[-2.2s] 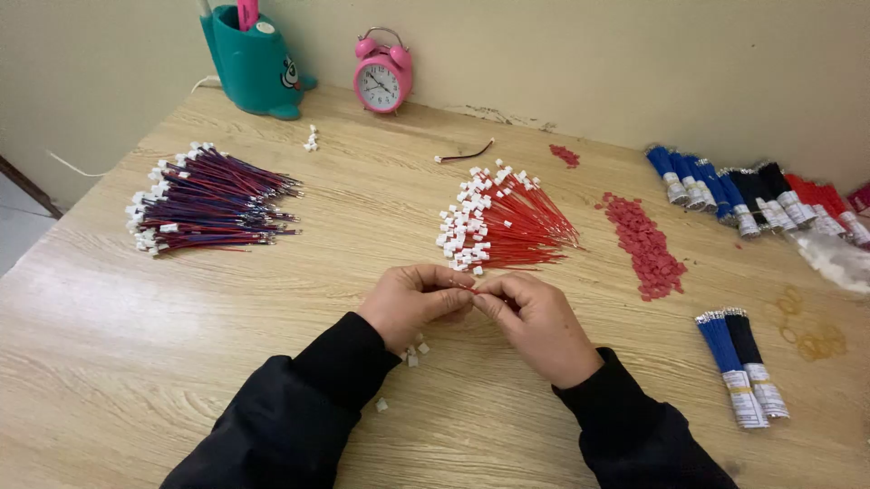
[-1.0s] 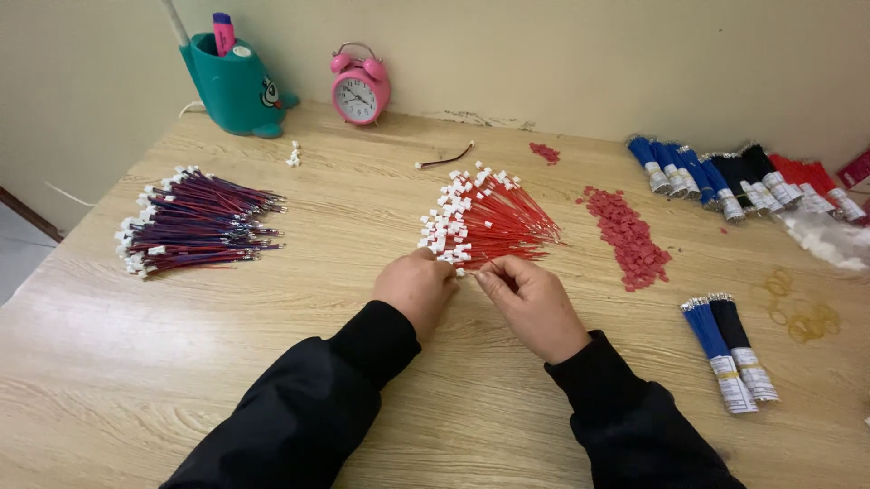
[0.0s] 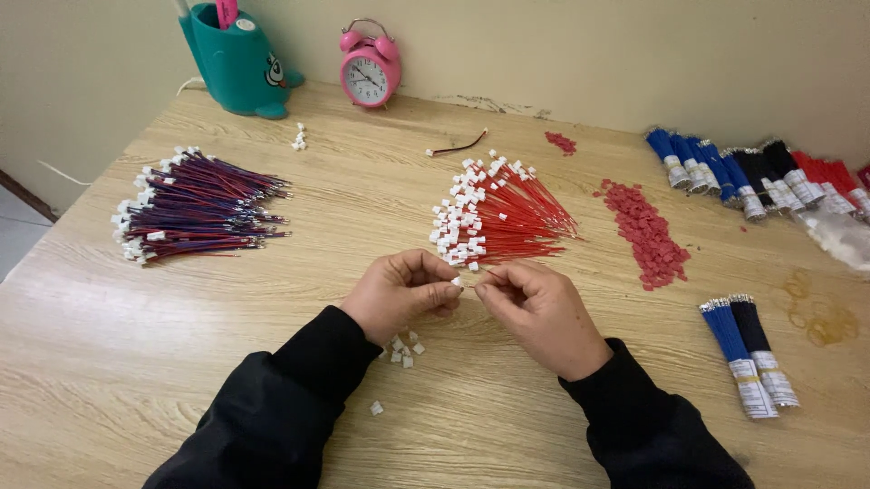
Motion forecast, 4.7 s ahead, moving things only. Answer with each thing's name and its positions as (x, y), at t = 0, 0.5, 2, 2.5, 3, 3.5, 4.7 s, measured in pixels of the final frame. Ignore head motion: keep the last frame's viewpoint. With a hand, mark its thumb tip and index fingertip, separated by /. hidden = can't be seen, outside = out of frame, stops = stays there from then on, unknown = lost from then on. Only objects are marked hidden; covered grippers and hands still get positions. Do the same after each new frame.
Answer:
single red wire: (495, 284) (496, 287) (505, 272) (474, 289) (488, 275) (490, 278) (481, 276)
white plastic connector: (377, 407) (377, 407) (335, 357) (405, 312) (468, 272) stops
left hand: (460, 292)/(455, 276) (460, 297)/(455, 280) (386, 415)/(378, 407) (448, 285)/(443, 268) (461, 276)/(466, 264) (459, 277)/(466, 265) (469, 276)/(474, 266)
right hand: (482, 291)/(479, 289) (484, 293)/(485, 293) (503, 265)/(508, 253) (471, 301)/(460, 291) (485, 280)/(478, 274) (489, 288)/(488, 287) (482, 280)/(479, 281)

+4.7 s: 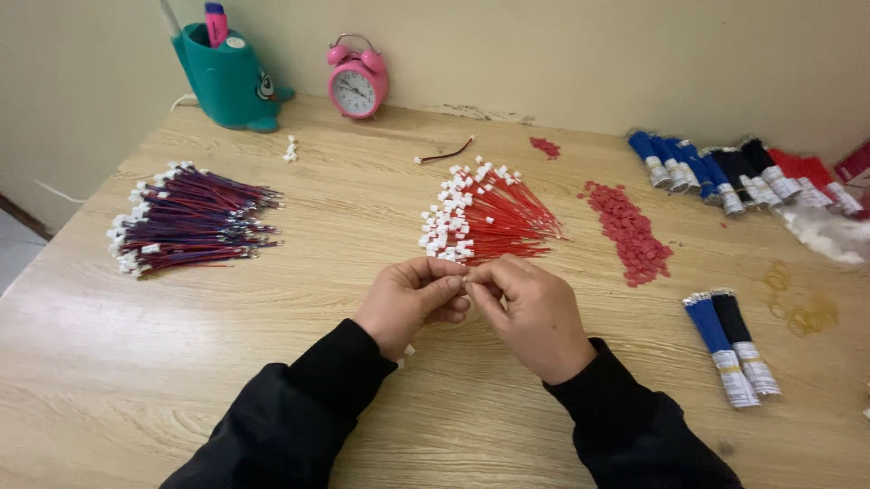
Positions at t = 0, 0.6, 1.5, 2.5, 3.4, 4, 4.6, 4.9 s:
pile of red wires with white connectors: (487, 215) (487, 215) (487, 215) (489, 220) (481, 250) (458, 334) (479, 334) (479, 334)
small pile of white connectors: hidden hidden (398, 355) (329, 247) stops
white plastic connector: (462, 280) (480, 274) hidden hidden hidden hidden hidden hidden
bundle of blue wires: (719, 348) (719, 348) (719, 348) (719, 348) (719, 348) (719, 348) (727, 324) (726, 332)
left hand: (459, 281)/(465, 271) (466, 302)/(478, 271) (423, 405)/(410, 311) (448, 228)/(436, 194) (421, 198)/(415, 176) (456, 258)/(463, 230) (456, 274)/(464, 240) (432, 220)/(430, 204)
right hand: (469, 284)/(467, 285) (658, 388)/(666, 360) (468, 316)/(485, 253) (517, 182)/(519, 178) (484, 243)/(490, 211) (495, 331)/(500, 286) (735, 335)/(752, 305) (710, 345)/(740, 332)

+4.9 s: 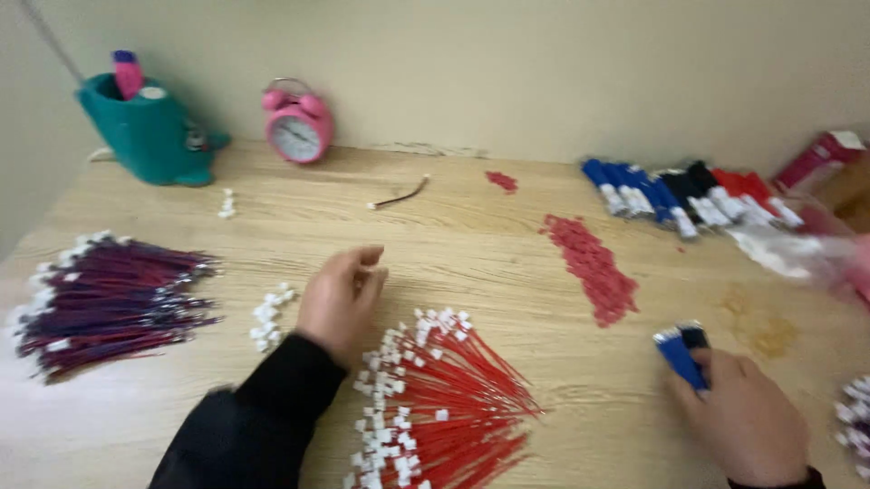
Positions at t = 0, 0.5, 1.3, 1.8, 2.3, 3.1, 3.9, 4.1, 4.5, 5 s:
short two-wire cable with white plugs: (402, 197) (408, 201) (543, 249) (532, 253) (388, 213) stops
bundle of blue wires: (684, 360) (678, 361) (676, 387) (676, 387) (697, 372) (622, 445) (532, 372) (530, 368) (513, 346) (526, 362)
yellow rubber band: hidden hidden hidden hidden hidden hidden (534, 314) (533, 316) (517, 306) (573, 297)
white printed paper wrapper: (701, 410) (701, 410) (701, 410) (701, 410) (654, 396) (581, 372) (541, 301) (539, 304) (525, 290) (547, 320)
left hand: (382, 272)/(379, 253) (367, 216)/(375, 212) (470, 266)/(486, 256) (465, 265)/(478, 256) (369, 221)/(373, 215) (588, 440)/(612, 375) (531, 366)/(536, 352) (528, 364)/(537, 354) (511, 341)/(505, 311) (515, 347)/(530, 323)
right hand: (670, 378)/(697, 359) (657, 358)/(672, 330) (516, 248)/(501, 253) (510, 255)/(494, 255) (685, 393)/(718, 381) (592, 418)/(601, 389) (553, 339)/(561, 342) (551, 343)/(560, 360) (528, 351)/(528, 355) (600, 294)/(587, 311)

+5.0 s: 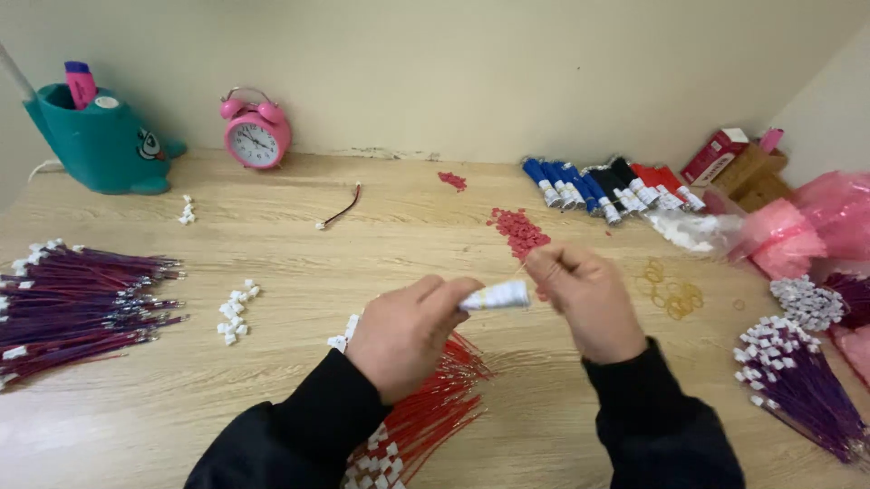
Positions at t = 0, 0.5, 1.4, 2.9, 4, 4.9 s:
bundle of blue wires: (465, 300) (451, 291) (466, 308) (497, 354) (529, 434) (541, 386)
white printed paper wrapper: (498, 296) (484, 279) (488, 302) (537, 341) hidden hidden
left hand: (465, 310)/(476, 288) (460, 301)/(472, 278) (461, 326)/(478, 296) (507, 370)/(516, 324) (515, 448)/(513, 347) (512, 358)/(514, 373)
right hand: (532, 260)/(524, 276) (526, 257)/(515, 275) (548, 258)/(542, 272) (535, 351)/(530, 348) (514, 454)/(505, 420) (520, 395)/(514, 414)

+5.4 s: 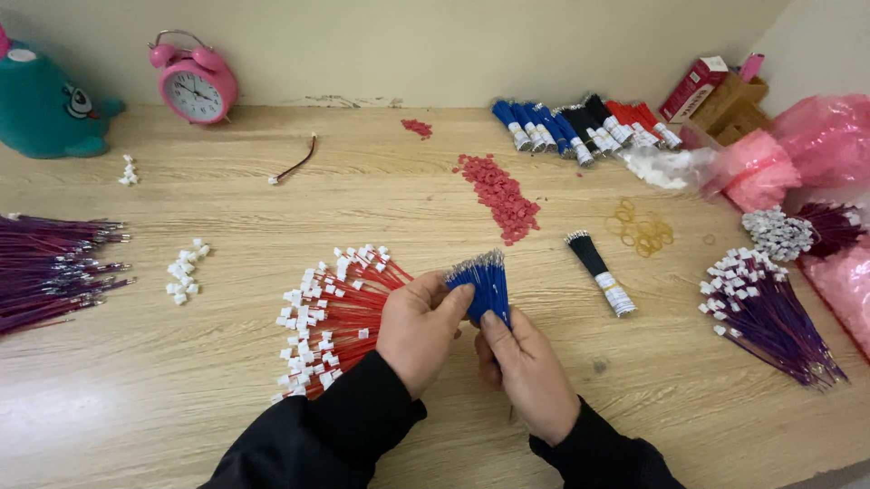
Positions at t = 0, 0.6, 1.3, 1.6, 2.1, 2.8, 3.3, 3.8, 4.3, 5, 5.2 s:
bundle of blue wires: (489, 310) (495, 312) (494, 313) (484, 319) (446, 300) (412, 292) (392, 286) (422, 262) (510, 268) (428, 240) (401, 223)
bunch of loose blue wires: hidden hidden hidden (522, 308) (586, 283) (576, 285) (559, 321) (533, 312) stops
left hand: (469, 288)/(475, 288) (470, 284)/(473, 289) (478, 291)/(480, 300) (472, 287)/(488, 295) (426, 263)/(433, 260) (393, 248)/(404, 245) (374, 244)/(389, 229) (418, 278)/(375, 207) (419, 299)/(392, 231) (404, 241)/(399, 224) (370, 226)/(371, 221)
right hand: (486, 317)/(479, 331) (495, 301)/(481, 300) (491, 306)/(482, 309) (504, 295)/(479, 292) (584, 257)/(564, 292) (556, 281)/(552, 299) (544, 338)/(574, 304) (400, 261)/(386, 268) (523, 243)/(501, 250) (409, 228)/(417, 270) (373, 224)/(389, 245)

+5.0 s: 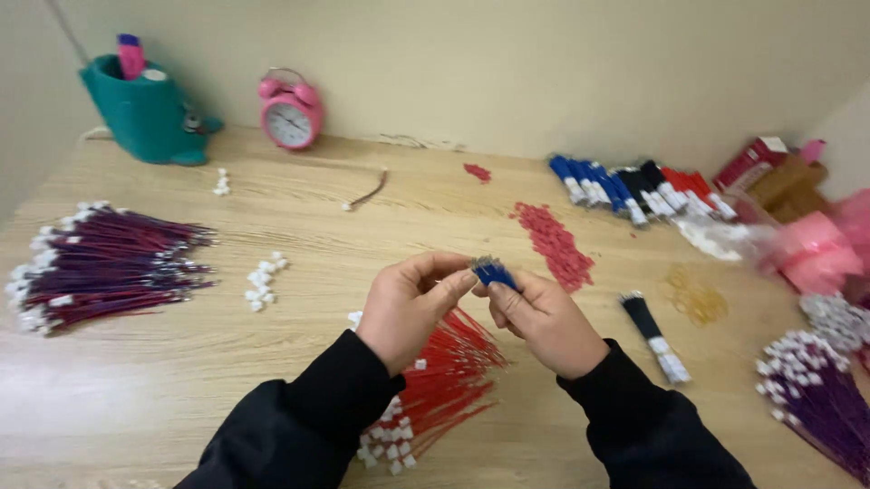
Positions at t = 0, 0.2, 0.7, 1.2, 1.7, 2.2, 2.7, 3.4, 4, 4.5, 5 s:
bundle of blue wires: (503, 283) (479, 264) (483, 244) (472, 245) (455, 252) (447, 256) stops
red wire with white connector: hidden hidden hidden hidden hidden (433, 282) (431, 281) (414, 267) (414, 266) (415, 267) (425, 269)
left hand: (479, 280)/(473, 263) (446, 261)/(445, 257) (432, 260)/(428, 228) (439, 313)/(439, 312) (417, 307)/(421, 305) (418, 274)/(419, 269) (413, 271)/(416, 267) (403, 269)/(410, 255) (403, 267)/(410, 256) (405, 267)/(411, 258) (411, 260)/(414, 251)
right hand: (489, 270)/(490, 310) (454, 261)/(465, 282) (450, 233)/(458, 238) (450, 240)/(456, 253) (437, 260)/(442, 266) (428, 260)/(427, 266) (422, 264)/(425, 262) (425, 266)/(427, 265) (424, 266)/(427, 263) (425, 269)/(428, 265) (433, 256)/(437, 263)

